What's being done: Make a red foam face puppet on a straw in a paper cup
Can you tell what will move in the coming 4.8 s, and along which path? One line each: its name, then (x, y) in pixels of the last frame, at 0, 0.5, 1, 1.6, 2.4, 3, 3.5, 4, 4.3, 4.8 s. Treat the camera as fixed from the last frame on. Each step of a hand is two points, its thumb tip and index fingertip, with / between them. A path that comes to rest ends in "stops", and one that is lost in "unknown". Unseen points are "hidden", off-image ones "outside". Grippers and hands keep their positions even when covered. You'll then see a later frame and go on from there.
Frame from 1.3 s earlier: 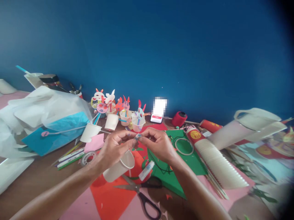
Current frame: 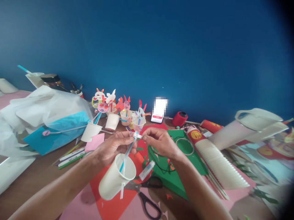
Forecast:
white paper cup with blue and clear straws: (118, 176) (117, 182) (129, 174) (124, 163) (124, 162) (126, 174) (123, 190) (127, 180) (120, 173) (119, 177)
left hand: (134, 139)/(135, 140) (137, 146)/(140, 147) (138, 142)/(139, 143) (138, 137)/(136, 136) (135, 135)/(133, 135) (136, 141)/(136, 143) (137, 149)/(141, 156) (138, 142)/(144, 146) (138, 143)/(144, 146) (138, 143)/(141, 149)
right hand: (143, 138)/(143, 141) (142, 142)/(137, 138) (142, 142)/(142, 143) (141, 138)/(142, 141) (142, 137)/(143, 140) (140, 141)/(142, 142) (140, 150)/(135, 143) (142, 143)/(140, 141) (142, 139)/(142, 139) (143, 141)/(143, 142)

